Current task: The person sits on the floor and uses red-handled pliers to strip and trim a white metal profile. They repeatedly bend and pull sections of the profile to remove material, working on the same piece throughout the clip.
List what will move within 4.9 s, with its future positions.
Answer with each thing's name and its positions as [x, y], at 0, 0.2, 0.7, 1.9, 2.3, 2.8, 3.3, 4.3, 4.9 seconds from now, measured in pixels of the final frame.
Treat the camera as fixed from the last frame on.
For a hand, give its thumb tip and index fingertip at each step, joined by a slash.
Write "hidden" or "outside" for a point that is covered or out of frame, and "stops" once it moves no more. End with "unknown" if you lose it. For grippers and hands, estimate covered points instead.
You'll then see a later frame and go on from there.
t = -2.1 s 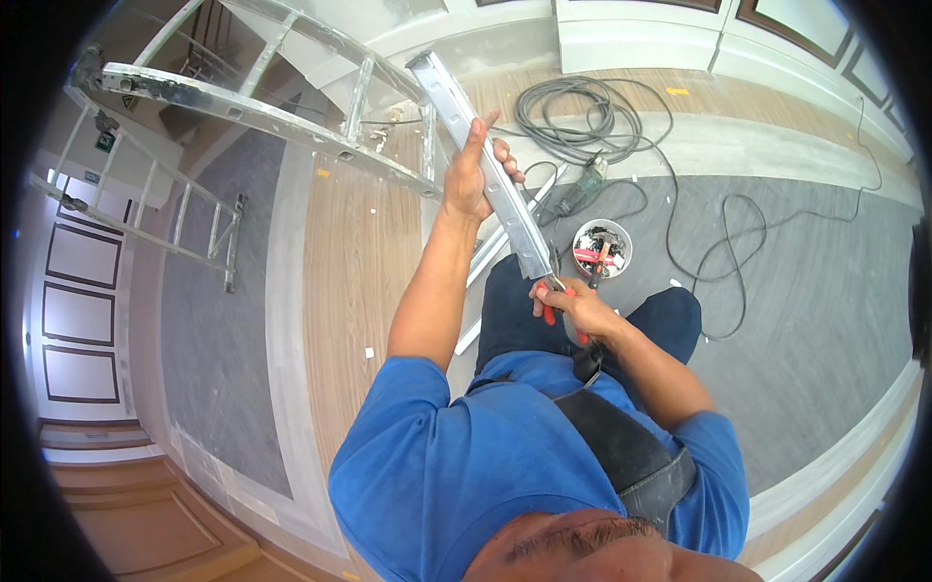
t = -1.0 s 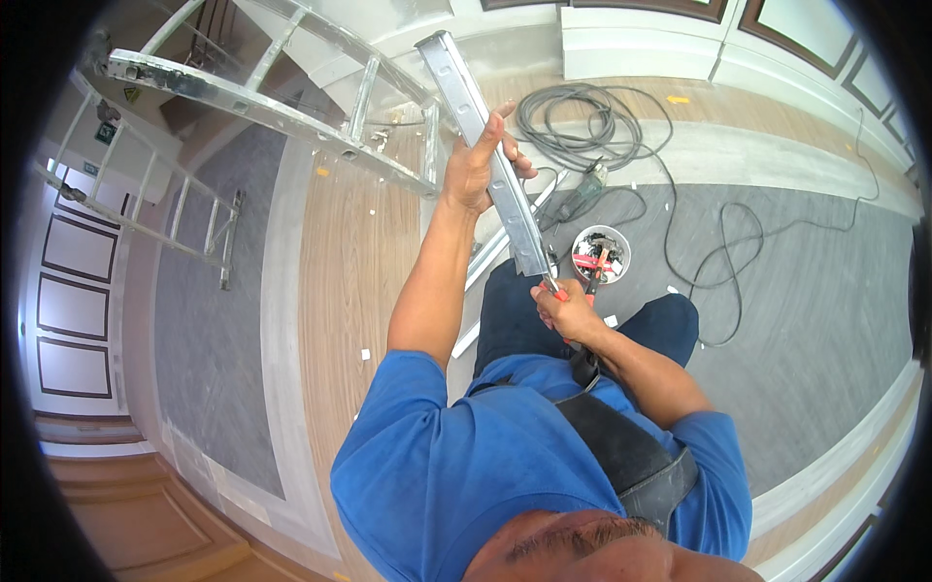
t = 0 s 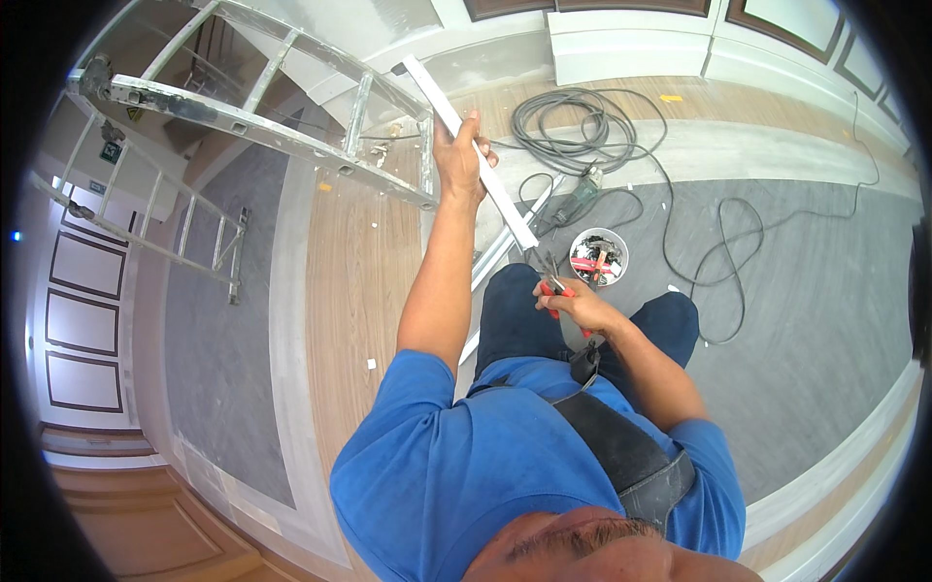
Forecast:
white metal profile: [473, 151] [481, 153] [483, 150] [497, 158] [490, 164] [486, 171] [492, 171] [497, 157] [498, 159]
left hand: [474, 114]/[464, 113] [485, 118]/[475, 118] [493, 120]/[476, 112] [516, 135]/[481, 104] [508, 143]/[477, 116] [508, 153]/[470, 122] [516, 156]/[468, 121] [512, 140]/[494, 124] [516, 143]/[476, 105]
right hand: [543, 302]/[537, 298] [541, 299]/[537, 296] [544, 290]/[539, 286] [533, 297]/[545, 317] [532, 297]/[529, 305] [524, 294]/[531, 313] [525, 305]/[538, 316] [533, 286]/[536, 297] [532, 287]/[548, 301]

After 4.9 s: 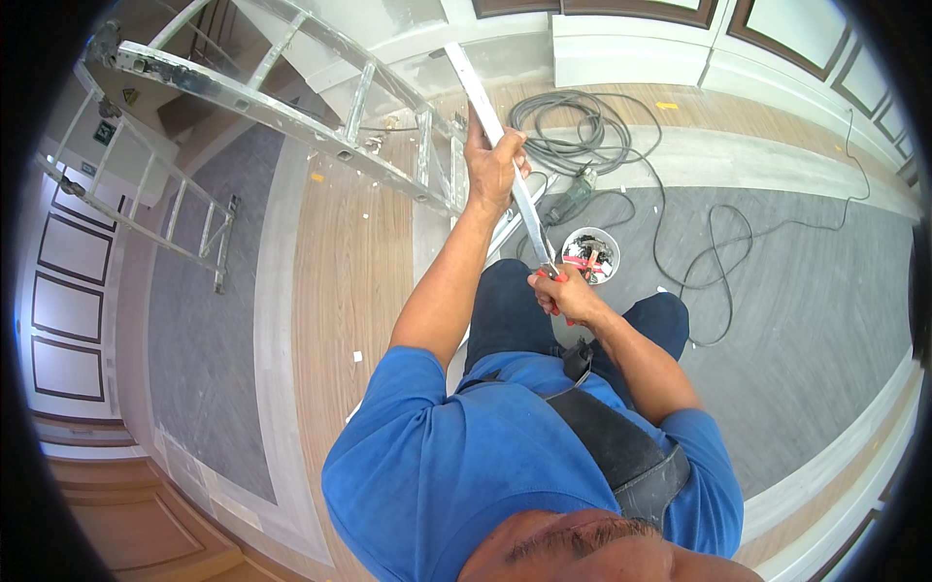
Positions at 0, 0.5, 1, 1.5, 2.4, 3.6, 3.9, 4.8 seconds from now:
white metal profile: [502, 150] [501, 153] [472, 155] [492, 155] [505, 160] [497, 172] [495, 167] [473, 153]
red-handled pliers: [553, 272] [551, 277] [570, 286] [595, 280] [612, 251] [616, 245] [616, 243] [612, 286]
left hand: [522, 135]/[484, 96] [519, 141]/[474, 103] [437, 113]/[452, 114] [474, 110]/[476, 114] [493, 124]/[480, 117] [479, 130]/[472, 135] [475, 120]/[475, 122] [451, 114]/[431, 87]
right hand: [529, 279]/[544, 294] [529, 280]/[539, 294] [558, 290]/[549, 286] [581, 290]/[582, 278] [613, 264]/[626, 228] [631, 248]/[638, 220] [633, 250]/[638, 220] [616, 304]/[616, 289]

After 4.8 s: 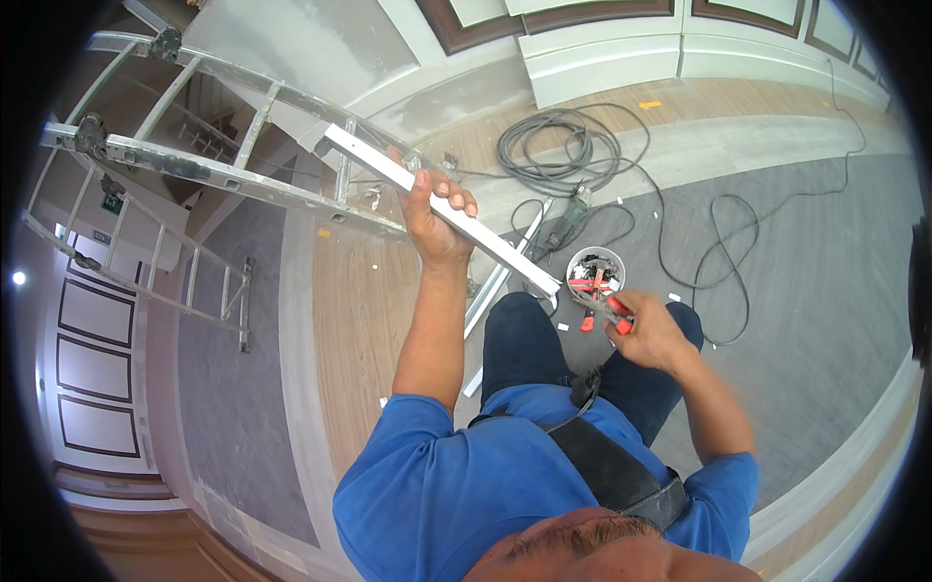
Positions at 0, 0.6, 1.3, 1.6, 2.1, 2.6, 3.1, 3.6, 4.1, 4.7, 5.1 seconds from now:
white metal profile: [443, 207] [473, 206] [492, 204] [494, 205] [508, 212] [487, 207] [471, 206] [487, 208] [520, 216] [511, 191] [473, 197]
red-handled pliers: [607, 310] [595, 314] [593, 329] [591, 329] [587, 324] [586, 332] [592, 332] [591, 326] [591, 328] [607, 319] [598, 315]
left hand: [412, 175]/[394, 148] [451, 157]/[450, 162] [496, 182]/[453, 156] [486, 167]/[476, 166] [514, 171]/[500, 174] [493, 173]/[462, 152] [485, 185]/[444, 144] [511, 198]/[468, 146] [554, 227]/[539, 202] [536, 179]/[483, 143] [413, 161]/[436, 143]
right hand: [613, 328]/[612, 312] [581, 333]/[580, 318] [585, 342]/[569, 336] [577, 342]/[567, 337] [569, 336]/[568, 338] [572, 348]/[570, 343] [579, 350]/[581, 350] [575, 337]/[589, 349] [575, 336]/[595, 351] [584, 317]/[600, 339] [586, 327]/[588, 339]

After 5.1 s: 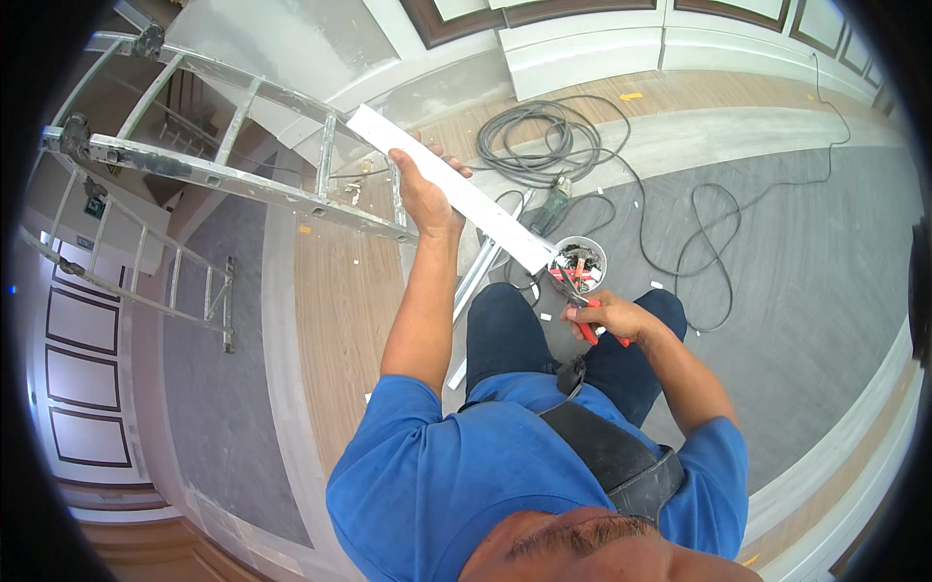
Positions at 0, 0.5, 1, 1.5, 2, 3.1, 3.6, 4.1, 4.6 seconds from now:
white metal profile: [453, 186] [466, 201] [463, 193] [532, 194] [502, 185] [504, 215] [515, 219] [532, 222] [516, 208]
red-handled pliers: [581, 303] [584, 307] [578, 308] [580, 321] [590, 312] [587, 278] [586, 286] [598, 296] [598, 288]
left hand: [393, 152]/[416, 134] [407, 150]/[417, 137] [436, 153]/[433, 130] [576, 200]/[544, 145] [524, 141]/[510, 142] [476, 140]/[492, 155] [502, 145]/[514, 168] [527, 142]/[534, 161] [489, 139]/[498, 153]
right hand: [569, 314]/[572, 327] [571, 321]/[567, 326] [564, 317]/[584, 333] [565, 327]/[580, 346] [580, 324]/[584, 334] [597, 279]/[594, 244] [592, 298]/[596, 281] [588, 311]/[599, 306] [586, 299]/[581, 279]

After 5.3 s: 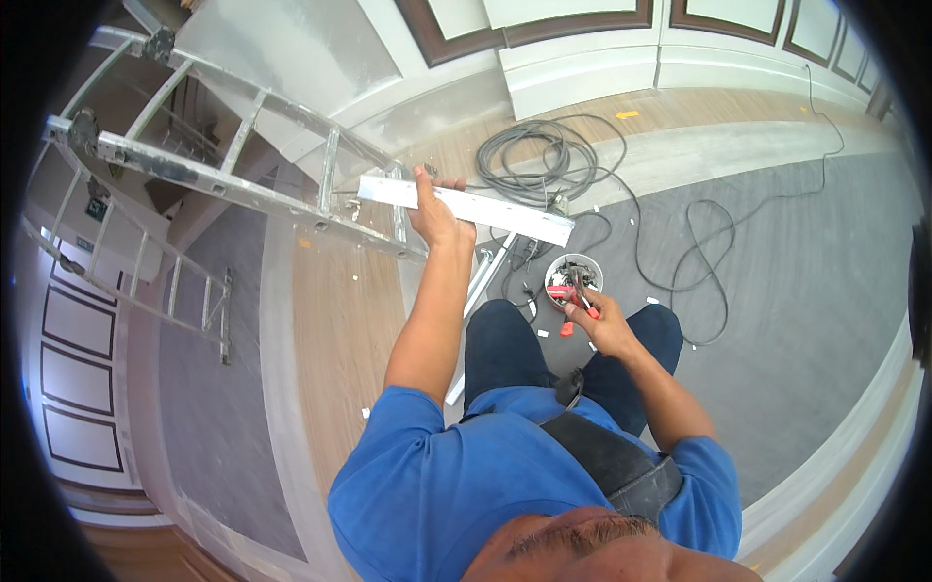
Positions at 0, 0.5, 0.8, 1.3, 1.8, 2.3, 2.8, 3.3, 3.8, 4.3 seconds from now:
white metal profile: [466, 208] [482, 209] [478, 204] [484, 212] [480, 212] [479, 212] [482, 218] [480, 222] [473, 220] [469, 235]
red-handled pliers: [584, 303] [574, 277] [573, 272] [576, 259] [577, 258] [578, 258] [578, 256] [578, 257] [576, 257] [572, 264]
left hand: [417, 170]/[427, 176] [421, 176]/[439, 183] [412, 177]/[429, 180] [428, 179]/[442, 184] [428, 177]/[441, 186] [428, 178]/[438, 187] [436, 185]/[440, 194] [444, 190]/[443, 197] [443, 188]/[438, 199] [443, 203]/[438, 211]
right hand: [566, 310]/[564, 301] [554, 286]/[555, 275] [552, 286]/[553, 273] [556, 269]/[556, 255] [557, 266]/[558, 258] [559, 263]/[559, 271] [558, 260]/[555, 260] [560, 264]/[560, 272] [555, 260]/[558, 276] [552, 270]/[550, 270]

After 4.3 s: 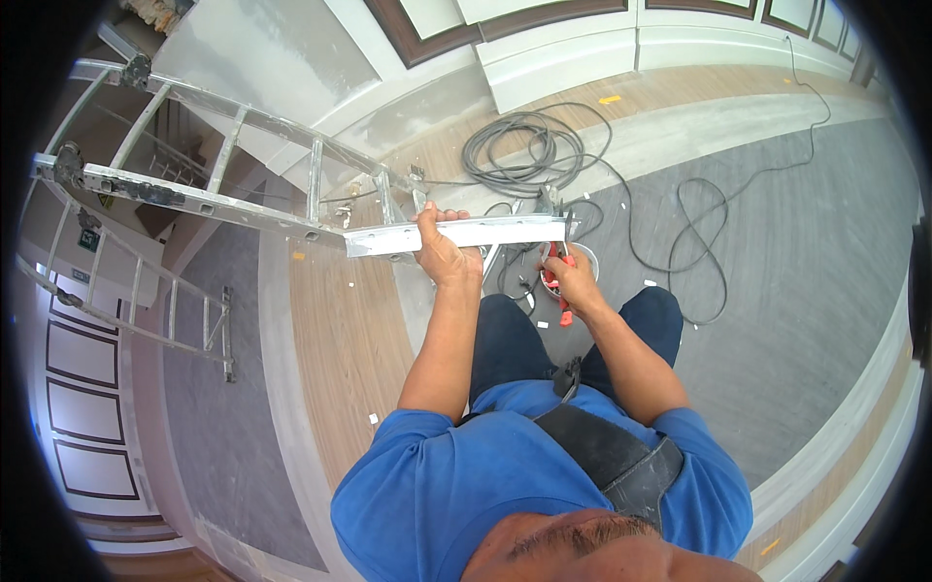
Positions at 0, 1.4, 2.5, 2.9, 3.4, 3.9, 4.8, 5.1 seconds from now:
white metal profile: [459, 233] [439, 227] [448, 217] [451, 216] [445, 219] [444, 226] [430, 224] [406, 217]
red-handled pliers: [565, 253] [557, 259] [549, 251] [553, 248] [554, 249] [552, 247] [540, 257] [559, 266]
left hand: [429, 203]/[426, 211] [373, 207]/[399, 208] [372, 210]/[396, 204] [375, 211]/[399, 205] [369, 214]/[394, 205] [370, 220]/[395, 212] [363, 216]/[383, 214] [335, 202]/[356, 197]
right hand: [545, 261]/[543, 262] [542, 274]/[535, 261] [532, 262]/[532, 253] [535, 257]/[534, 257] [534, 257]/[537, 272] [538, 259]/[535, 268] [530, 273]/[518, 266] [547, 284]/[547, 284]

